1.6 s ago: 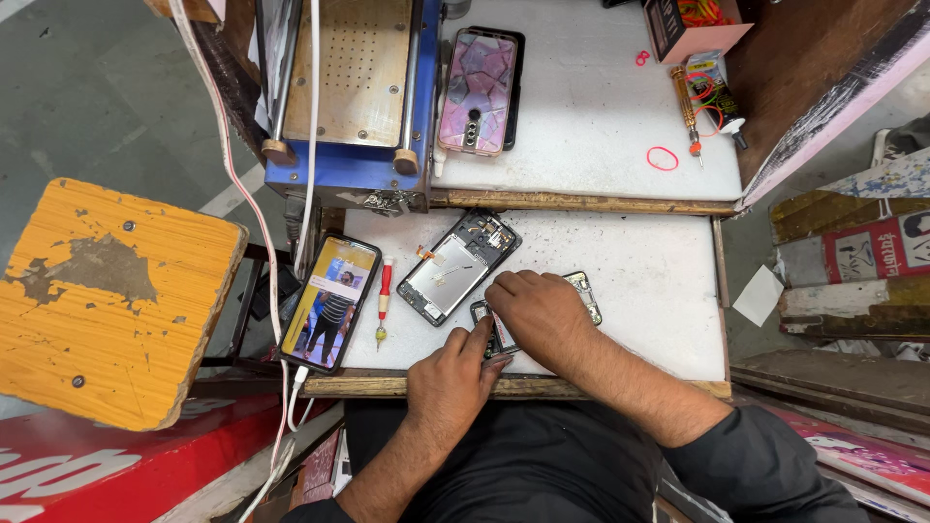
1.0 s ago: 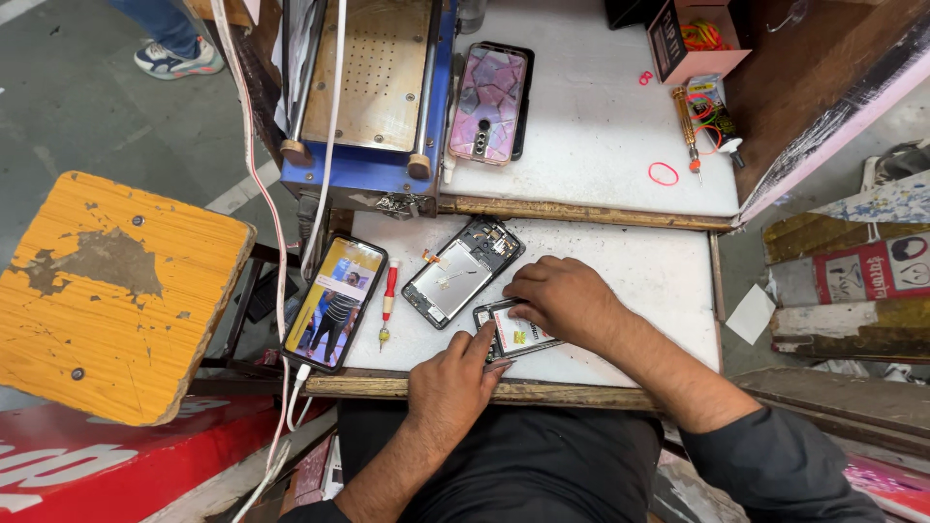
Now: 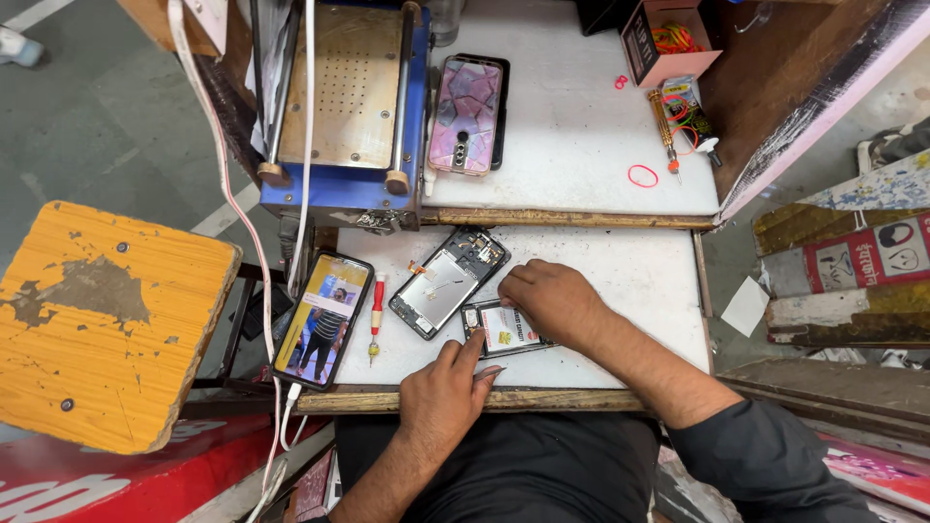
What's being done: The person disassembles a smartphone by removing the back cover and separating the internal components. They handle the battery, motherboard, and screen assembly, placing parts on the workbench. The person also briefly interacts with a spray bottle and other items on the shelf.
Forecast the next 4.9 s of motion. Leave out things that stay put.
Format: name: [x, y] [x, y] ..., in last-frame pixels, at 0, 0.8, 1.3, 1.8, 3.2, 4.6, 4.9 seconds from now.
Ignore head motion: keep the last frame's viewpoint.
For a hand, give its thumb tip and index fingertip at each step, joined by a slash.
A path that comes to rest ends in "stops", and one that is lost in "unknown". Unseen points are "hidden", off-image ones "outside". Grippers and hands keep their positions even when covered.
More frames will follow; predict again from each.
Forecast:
opened phone with exposed motherboard: [520, 324] [525, 311] [523, 311] [521, 317] [524, 318] [535, 321] [572, 310]
white-labelled phone battery: [509, 327] [517, 312] [517, 313] [512, 319] [510, 327] [473, 259] [473, 259]
metal tweezers: [487, 372] hidden hidden [502, 297] hidden hidden hidden
left hand: [494, 376]/[475, 331] [448, 350]/[456, 339] [490, 326]/[498, 317] [493, 279]/[491, 276] [494, 307]/[487, 293] [512, 380]/[505, 371] [477, 354]/[472, 332]
right hand: [516, 306]/[509, 295] [526, 298]/[528, 288] [524, 300]/[526, 290] [525, 314]/[530, 303] [536, 354]/[541, 336] [545, 319]/[560, 254] [581, 302]/[569, 255]

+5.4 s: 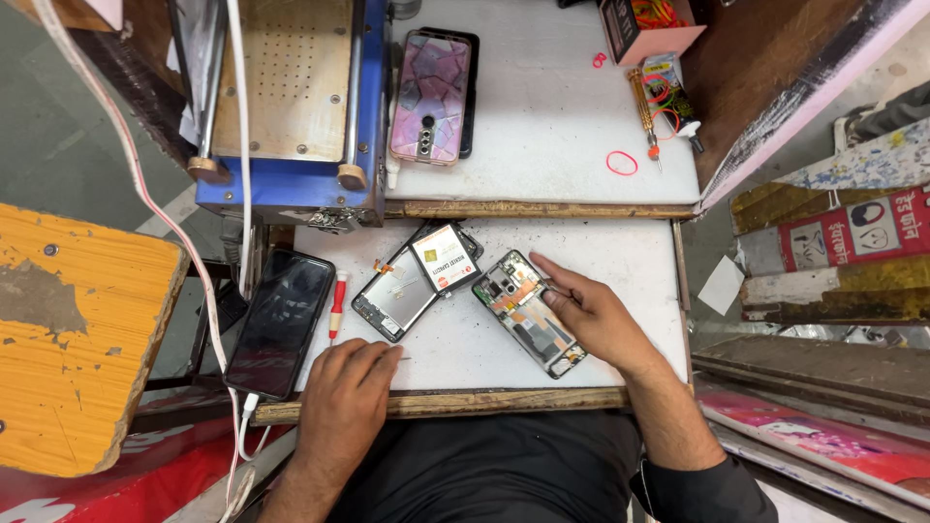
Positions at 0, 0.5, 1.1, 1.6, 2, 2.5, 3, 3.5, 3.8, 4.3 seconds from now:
opened phone with exposed motherboard: [530, 312] [521, 297] [519, 296] [514, 297] [514, 298] [516, 296] [518, 295] [518, 294] [517, 295] [531, 310]
metal tweezers: [387, 360] [365, 365] stops
left hand: [391, 372]/[396, 347] [504, 304]/[506, 286] [513, 290]/[509, 280] [499, 311]/[509, 279] [496, 317]/[511, 279] [511, 314]/[523, 280] [522, 294]/[524, 277] [518, 321]/[525, 292] [513, 334]/[528, 301] [436, 347]/[438, 314]

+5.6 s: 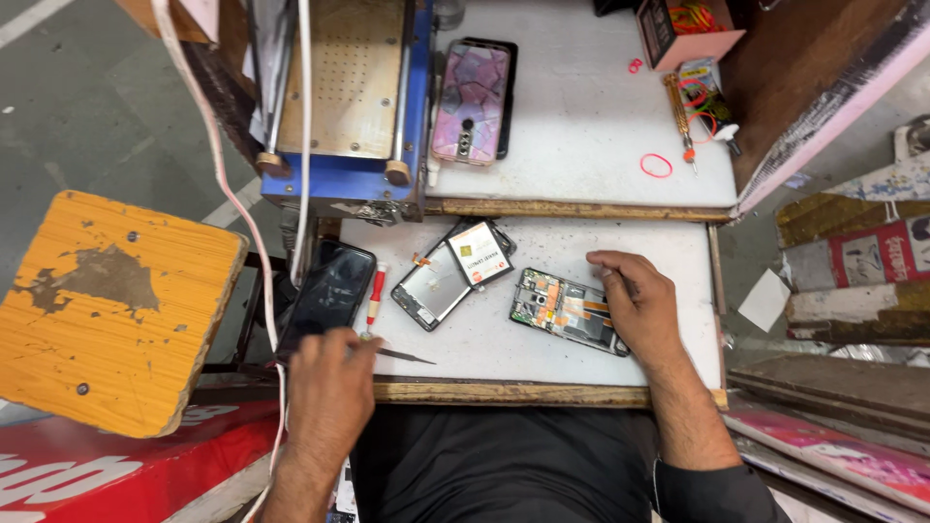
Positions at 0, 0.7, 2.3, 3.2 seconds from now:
metal tweezers: [395, 354] [395, 263] [405, 271] [405, 271]
left hand: [370, 365]/[377, 341] [391, 290]/[381, 277] [430, 365]/[431, 351] [432, 368]/[430, 352]
right hand: [607, 274]/[594, 257] [603, 278]/[590, 261] outside outside

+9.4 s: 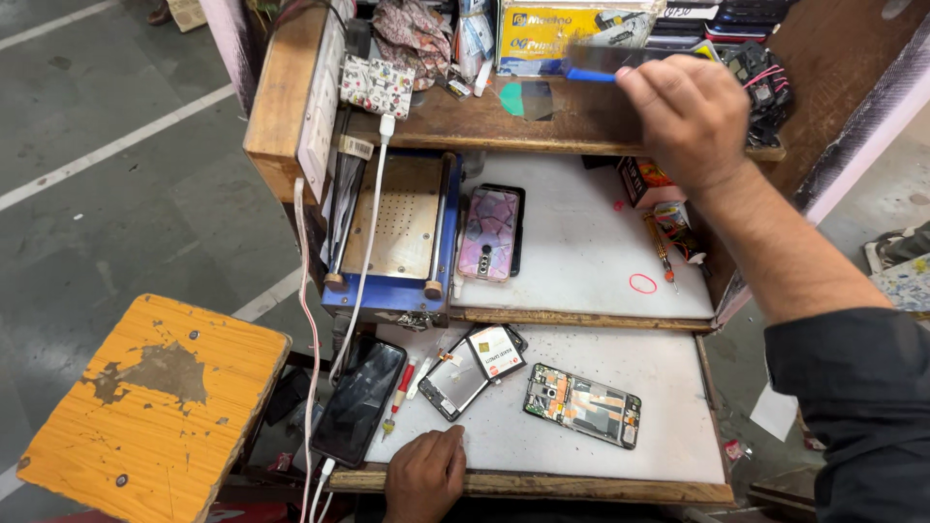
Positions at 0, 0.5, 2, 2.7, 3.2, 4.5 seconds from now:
blue smartphone: [628, 64] [580, 117] [575, 107] stops
pink patterned phone cover: [488, 234] [488, 234] [488, 234] [494, 225] [538, 212] [538, 212]
white toothbrush: [458, 278] [458, 278] [458, 278] [458, 278] [460, 268] [407, 440]
left hand: [459, 446]/[457, 428] [455, 449]/[455, 432] [455, 445]/[452, 430] [455, 447]/[454, 432] [457, 442]/[456, 429] [431, 435]/[448, 435]
right hand: [637, 94]/[618, 77] [613, 156]/[612, 147] [646, 255]/[641, 242] [494, 279]/[504, 254] [469, 285]/[468, 257] [499, 222]/[505, 197]

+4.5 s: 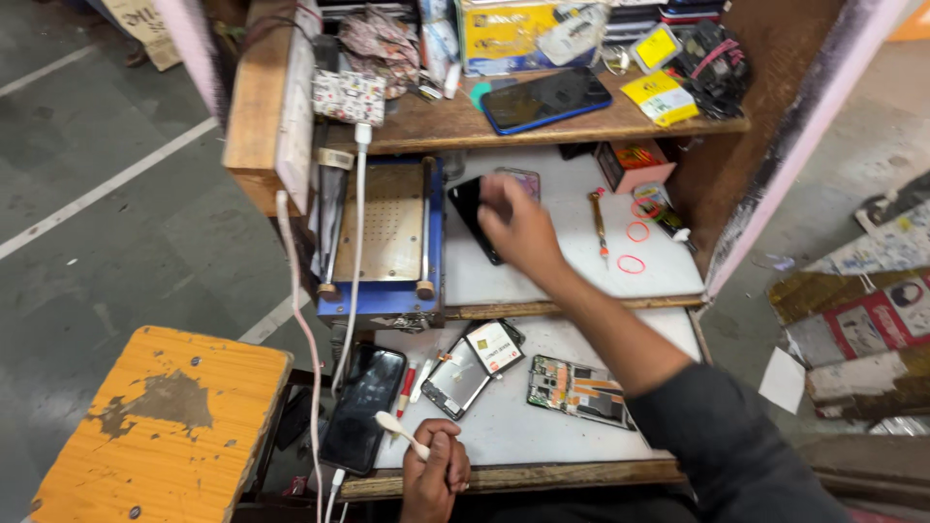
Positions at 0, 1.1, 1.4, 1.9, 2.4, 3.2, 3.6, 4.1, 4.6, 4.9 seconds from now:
white toothbrush: [413, 442] [483, 391] [565, 279] [590, 258] [583, 248] [576, 254] [575, 257] [533, 400] [566, 393] [570, 398]
clear spray bottle: [452, 166] [587, 273] [599, 271] [585, 262] [581, 250] stops
left hand: [437, 435]/[454, 434] [478, 412]/[492, 402] [540, 302]/[541, 274] [552, 284]/[551, 258] [560, 279]/[555, 255] [562, 279]/[554, 255] [548, 292]/[547, 270] [509, 440]/[511, 413] [547, 462]/[548, 414] [554, 466]/[555, 416]
right hand: [484, 220]/[488, 195] [586, 283]/[606, 240] [587, 281]/[615, 240] [585, 267]/[604, 225] [562, 268]/[589, 226] [564, 267]/[590, 221] [567, 268]/[611, 210] [580, 419]/[574, 383] stops

